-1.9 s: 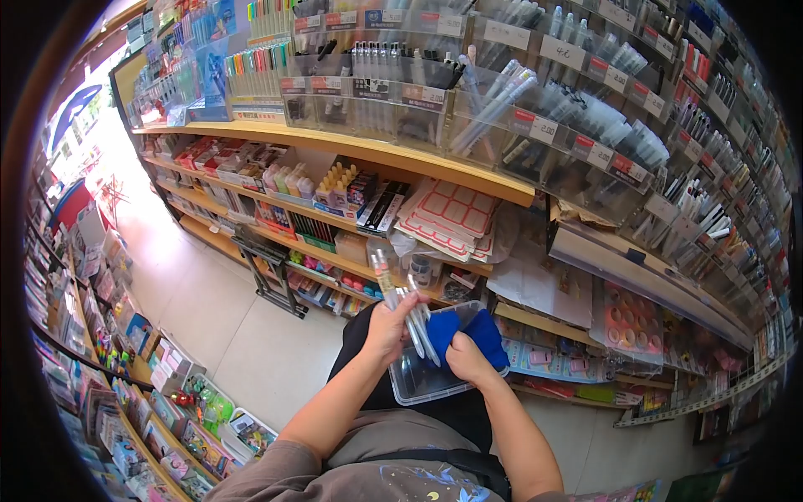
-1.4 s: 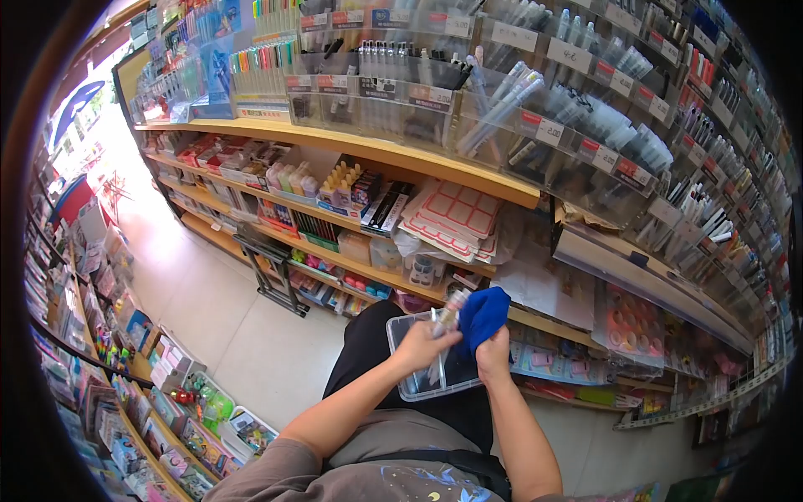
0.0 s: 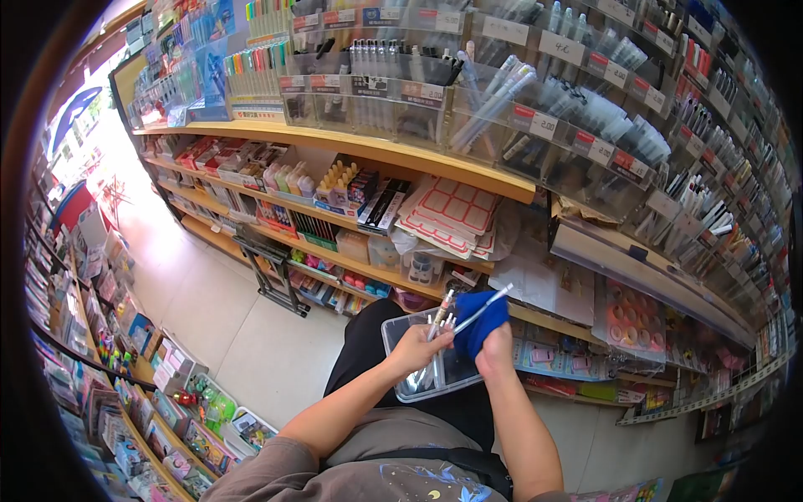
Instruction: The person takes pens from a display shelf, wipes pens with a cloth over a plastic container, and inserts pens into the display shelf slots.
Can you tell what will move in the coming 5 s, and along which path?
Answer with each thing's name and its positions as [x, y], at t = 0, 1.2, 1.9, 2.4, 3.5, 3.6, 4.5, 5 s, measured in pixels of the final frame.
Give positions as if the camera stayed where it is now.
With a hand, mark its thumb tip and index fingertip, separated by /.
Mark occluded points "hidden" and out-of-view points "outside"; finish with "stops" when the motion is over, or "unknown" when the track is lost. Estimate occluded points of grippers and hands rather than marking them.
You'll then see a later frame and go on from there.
bunch of white and clear pens: [438, 335] [398, 300] [444, 337] [449, 335] [428, 322] [425, 318] [415, 302] [459, 333]
blue cloth: [479, 320] [466, 332] [483, 319] [481, 316] [474, 334] [473, 334] [488, 335] [488, 335]
left hand: [453, 333]/[453, 340] [398, 281]/[405, 287] [454, 342]/[452, 329] [453, 340]/[449, 333] [441, 307]/[439, 309] [434, 302]/[434, 305] [415, 282]/[417, 282] [463, 311]/[463, 302]
right hand: [496, 300]/[475, 302] [471, 313]/[463, 317] [503, 302]/[481, 302] [490, 308]/[480, 299] [450, 330]/[448, 328] [450, 331]/[448, 329] [464, 316]/[465, 303] [444, 343]/[442, 337]

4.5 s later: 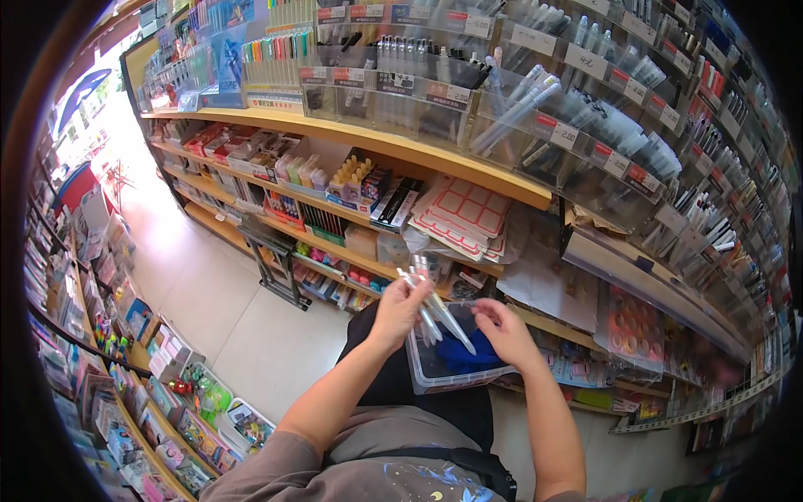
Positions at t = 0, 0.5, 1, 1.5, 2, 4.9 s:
bunch of white and clear pens: [428, 301] [469, 334] [465, 341] [479, 334] [487, 332] hidden
left hand: [430, 281]/[431, 281] [474, 312]/[474, 303] [488, 302]/[491, 306] [421, 332]/[405, 306] [409, 339]/[400, 338] unknown
right hand: [475, 317]/[476, 304] [454, 343]/[451, 337] [444, 347]/[445, 341] [461, 333]/[464, 329] [465, 331]/[468, 331] unknown

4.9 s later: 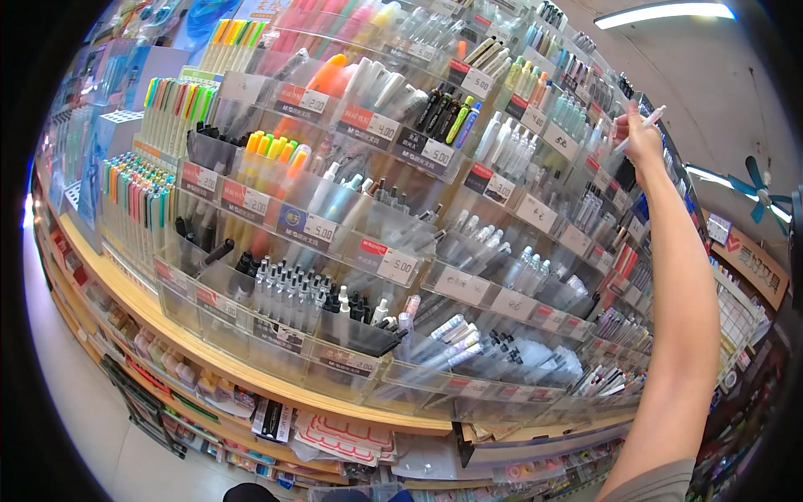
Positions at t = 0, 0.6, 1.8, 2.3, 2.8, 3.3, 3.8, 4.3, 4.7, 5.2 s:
bunch of white and clear pens: hidden [634, 129] hidden [637, 142] [632, 142] [655, 128] [648, 128] [632, 128] [613, 146] [603, 143]

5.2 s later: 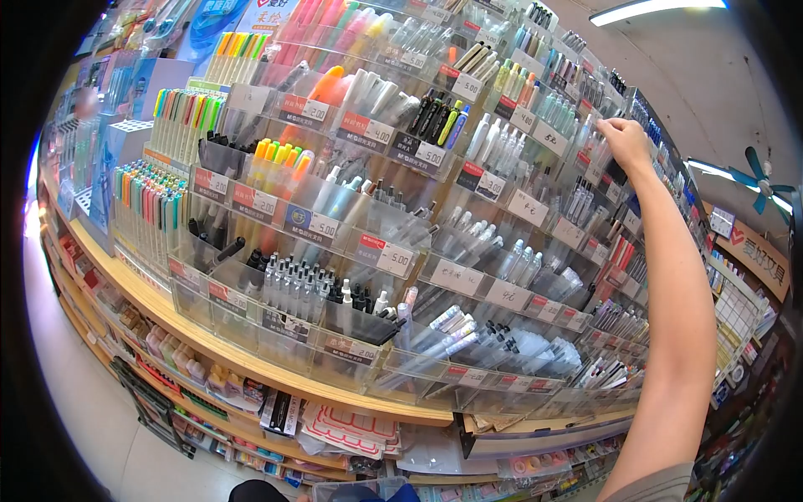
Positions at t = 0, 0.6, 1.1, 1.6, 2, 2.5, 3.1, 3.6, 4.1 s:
right hand: [600, 126]/[601, 129] [604, 113]/[600, 119] [605, 126]/[604, 131] [604, 111]/[604, 115] [613, 110]/[612, 113] [586, 122]/[590, 124] [598, 109]/[601, 121] [613, 106]/[614, 115] [605, 104]/[606, 112]

